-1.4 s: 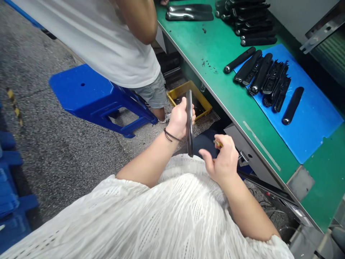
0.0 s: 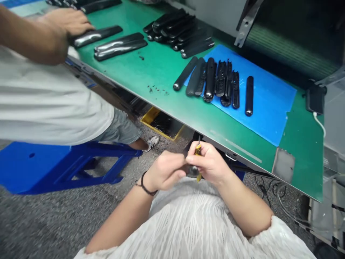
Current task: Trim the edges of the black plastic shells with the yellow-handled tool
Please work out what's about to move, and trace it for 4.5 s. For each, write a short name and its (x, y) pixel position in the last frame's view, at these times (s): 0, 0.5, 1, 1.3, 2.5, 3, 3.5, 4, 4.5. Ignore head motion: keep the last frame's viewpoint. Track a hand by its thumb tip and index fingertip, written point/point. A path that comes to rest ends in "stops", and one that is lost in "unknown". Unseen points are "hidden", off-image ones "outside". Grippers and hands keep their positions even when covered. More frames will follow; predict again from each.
yellow-handled trimming tool: (198, 155) (229, 153) (209, 151) (245, 135) (322, 14) (331, 3) outside outside (176, 215)
black plastic shell: (190, 169) (183, 137) (196, 159) (194, 160) hidden (177, 70) (174, 75) stops
black plastic shell: hidden hidden hidden hidden (324, 0) outside (291, 149) (198, 248) (145, 224)
left hand: (185, 173)/(186, 173) (185, 138)/(182, 142) (192, 154)/(191, 158) (189, 159)/(188, 162) unknown
right hand: (185, 160)/(191, 158) (226, 156)/(219, 156) (195, 165)/(213, 156) (191, 172)/(213, 160) (311, 21)/(319, 22) (325, 10)/(333, 10) (312, 130)/(321, 140) (210, 253)/(213, 238) (152, 209)/(154, 212)

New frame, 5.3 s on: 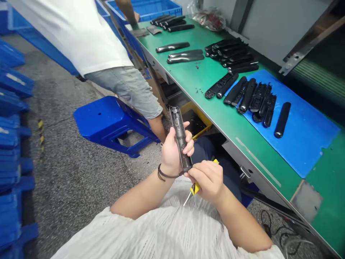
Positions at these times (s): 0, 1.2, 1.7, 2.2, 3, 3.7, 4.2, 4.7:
yellow-handled trimming tool: (196, 187) (313, 153) (304, 165) (275, 169) (265, 174) (248, 179) (215, 159) (208, 171)
black plastic shell: (181, 139) (221, 166) (223, 168) (224, 158) (225, 151) (206, 141) (183, 132) (192, 136)
left hand: (173, 127)/(189, 123) (221, 168)/(226, 163) (225, 164)/(229, 163) (227, 148)/(232, 153) (229, 141)/(233, 144) (205, 125)/(214, 131) (178, 120)/(188, 125) (189, 123)/(196, 130)
right hand: (186, 175)/(187, 177) (240, 170)/(254, 154) (238, 156)/(254, 158) (221, 165)/(232, 162) (213, 173)/(228, 173) (203, 178)/(218, 185) (206, 151)/(210, 155) (198, 164)/(197, 164)

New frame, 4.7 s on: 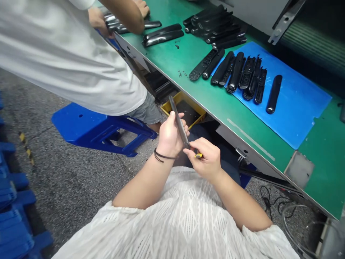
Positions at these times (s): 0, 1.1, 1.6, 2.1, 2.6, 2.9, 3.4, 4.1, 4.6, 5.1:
yellow-handled trimming tool: (198, 155) (249, 152) (262, 152) (243, 137) (269, 148) (262, 152) (247, 158) (237, 161) (230, 152) (209, 139)
black plastic shell: (180, 123) (203, 150) (212, 144) (211, 155) (211, 157) (211, 159) (209, 147) (197, 133) (180, 129) (185, 140)
left hand: (174, 108)/(183, 116) (204, 150)/(200, 156) (209, 139)/(208, 155) (215, 143)/(210, 163) (214, 141)/(212, 162) (216, 136)/(209, 156) (208, 119)/(208, 142) (191, 100)/(197, 122) (161, 102)/(173, 115) (178, 141)/(180, 148)
right hand: (187, 150)/(187, 150) (197, 178)/(216, 168) (212, 149)/(224, 158) (222, 151)/(229, 146) (213, 151)/(229, 151) (210, 155)/(224, 153) (200, 165)/(214, 161) (190, 174)/(207, 168) (195, 155)/(204, 163) (211, 139)/(204, 139)

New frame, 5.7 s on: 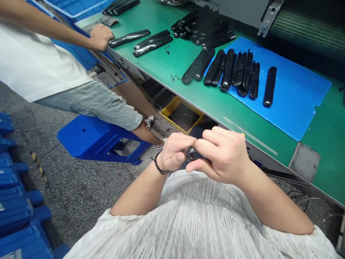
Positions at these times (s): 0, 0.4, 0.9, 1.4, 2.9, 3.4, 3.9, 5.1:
yellow-handled trimming tool: (242, 135) (246, 137) (200, 159) (216, 165) (221, 157) (259, 144) (262, 146) (232, 146)
black plastic shell: (190, 153) (192, 144) (177, 135) (199, 144) (202, 149) (206, 151) (209, 146) (208, 144)
left hand: (184, 159)/(189, 160) (186, 144)/(191, 157) (150, 109)/(165, 124) (192, 138)/(192, 130) (200, 134)/(193, 154) (204, 137)/(193, 155) (209, 135)/(200, 156) (213, 133)/(204, 156)
right hand: (182, 170)/(202, 154) (185, 157)/(206, 152) (191, 162)/(193, 156) (204, 161)/(204, 159) (209, 163)/(216, 156) (202, 161)/(222, 157) (207, 155)/(223, 153) (224, 144)/(224, 142)

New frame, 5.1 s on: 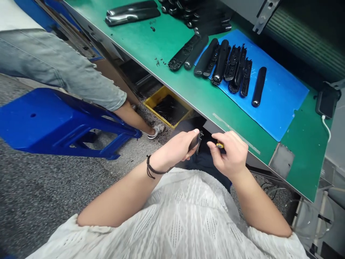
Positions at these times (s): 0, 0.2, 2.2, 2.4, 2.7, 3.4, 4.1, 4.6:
yellow-handled trimming tool: (219, 145) (222, 145) outside outside outside (240, 152) (165, 148) (183, 145)
black plastic shell: (195, 141) (196, 141) (211, 55) (214, 58) stops
black plastic shell: hidden hidden outside outside outside (224, 145) (119, 130) (142, 121)
left hand: (200, 130)/(189, 154) (201, 130)/(191, 153) (231, 38)/(223, 37) (230, 77)/(228, 74) (214, 105)/(217, 102) (224, 128)/(231, 147) (92, 112)/(131, 98) (123, 114)/(149, 100)
right hand: (212, 142)/(211, 140) (212, 142)/(211, 137) (341, 49)/outside unknown

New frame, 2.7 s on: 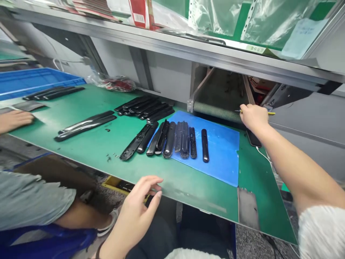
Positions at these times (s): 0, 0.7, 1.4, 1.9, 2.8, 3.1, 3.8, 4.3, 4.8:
yellow-handled trimming tool: (265, 113) (178, 256) outside outside (133, 217) (187, 207) (197, 210) (190, 222) (185, 233)
black plastic shell: (251, 132) (160, 256) outside outside outside outside outside outside (133, 248)
left hand: (159, 191)/(163, 183) (154, 237)/(172, 249) outside/(40, 254) outside/(70, 240) outside outside/(124, 257) (128, 255)/(145, 256) (130, 243)/(147, 249) (125, 228)/(139, 239)
right hand: (242, 112)/(242, 111) (154, 256)/(155, 254) outside outside (135, 222)/(129, 213) outside/(151, 221) outside/(165, 224) outside/(162, 236) outside

